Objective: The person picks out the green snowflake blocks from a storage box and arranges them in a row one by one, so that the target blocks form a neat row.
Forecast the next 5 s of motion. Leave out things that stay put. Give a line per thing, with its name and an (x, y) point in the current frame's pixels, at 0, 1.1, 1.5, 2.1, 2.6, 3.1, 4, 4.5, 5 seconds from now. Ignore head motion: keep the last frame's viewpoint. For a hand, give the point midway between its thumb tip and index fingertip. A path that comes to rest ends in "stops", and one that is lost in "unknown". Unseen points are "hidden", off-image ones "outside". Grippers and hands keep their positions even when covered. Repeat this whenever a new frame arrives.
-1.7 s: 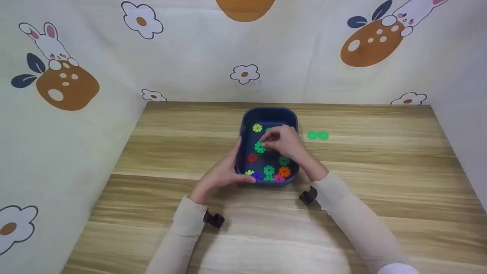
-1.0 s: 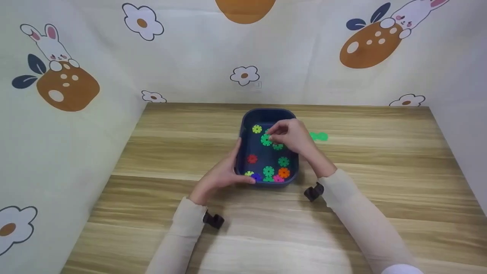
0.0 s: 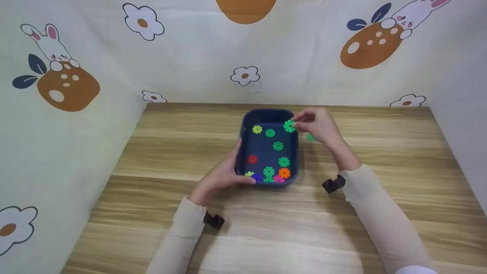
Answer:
green snowflake block: (290, 126) (325, 124) (330, 127) (334, 131) (334, 135) stops
right hand: (290, 125) (326, 123) (332, 126) (335, 131) (336, 134) stops

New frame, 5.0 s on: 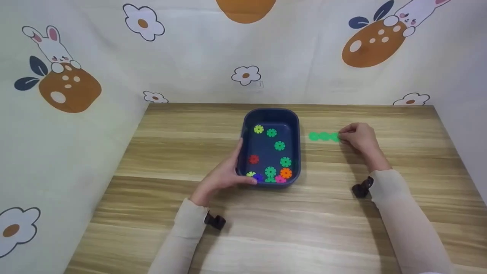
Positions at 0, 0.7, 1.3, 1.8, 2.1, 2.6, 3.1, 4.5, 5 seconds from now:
green snowflake block: (271, 171) (271, 171) (271, 171) (271, 171) (271, 171) (271, 171) (268, 172) (262, 166) (260, 158)
right hand: (337, 137) (320, 129) (293, 134) (273, 146) (262, 157) (265, 171) (265, 176) (259, 166) (259, 156)

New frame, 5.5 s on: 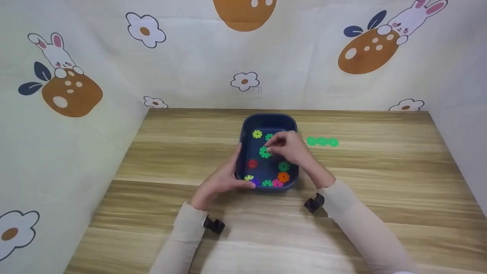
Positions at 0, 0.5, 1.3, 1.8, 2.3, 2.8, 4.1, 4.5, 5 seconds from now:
green snowflake block: (265, 152) (275, 141) (306, 127) (330, 125) (342, 131) (345, 138) (344, 143) stops
right hand: (264, 150) (275, 139) (307, 126) (333, 125) (344, 131) (347, 137) (348, 138) (342, 137) (330, 134)

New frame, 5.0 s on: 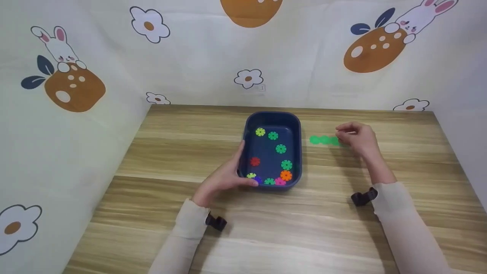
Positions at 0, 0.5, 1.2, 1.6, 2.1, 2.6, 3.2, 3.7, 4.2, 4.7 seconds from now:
green snowflake block: (269, 181) (269, 181) (269, 181) (269, 181) (269, 181) (266, 181) (263, 178) (264, 167) (270, 157) (280, 146)
right hand: (334, 133) (317, 132) (279, 145) (264, 158) (265, 183) (267, 182) (260, 176) (262, 166) (269, 155) (279, 145)

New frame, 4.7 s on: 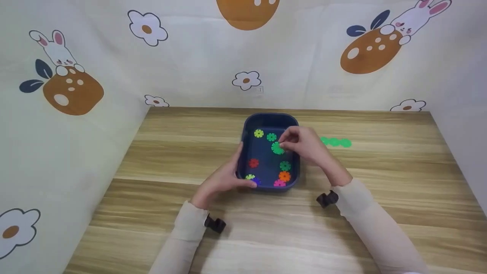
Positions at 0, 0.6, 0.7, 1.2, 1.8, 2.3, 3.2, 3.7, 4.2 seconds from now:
green snowflake block: (278, 148) (295, 136) (299, 135) (319, 130) (339, 129) (355, 133) (358, 142) stops
right hand: (277, 146) (296, 135) (300, 134) (321, 129) (342, 129) (358, 133) (360, 142) stops

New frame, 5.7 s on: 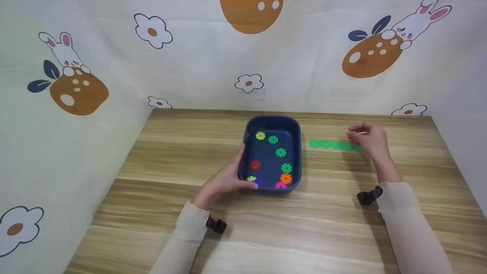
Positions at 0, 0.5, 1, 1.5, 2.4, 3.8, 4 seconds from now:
green snowflake block: (273, 139) (273, 139) (273, 139) (273, 139) (273, 139) (264, 153) (262, 153)
right hand: (346, 133) (331, 129) (310, 127) (287, 129) (269, 134) (264, 154) (261, 154)

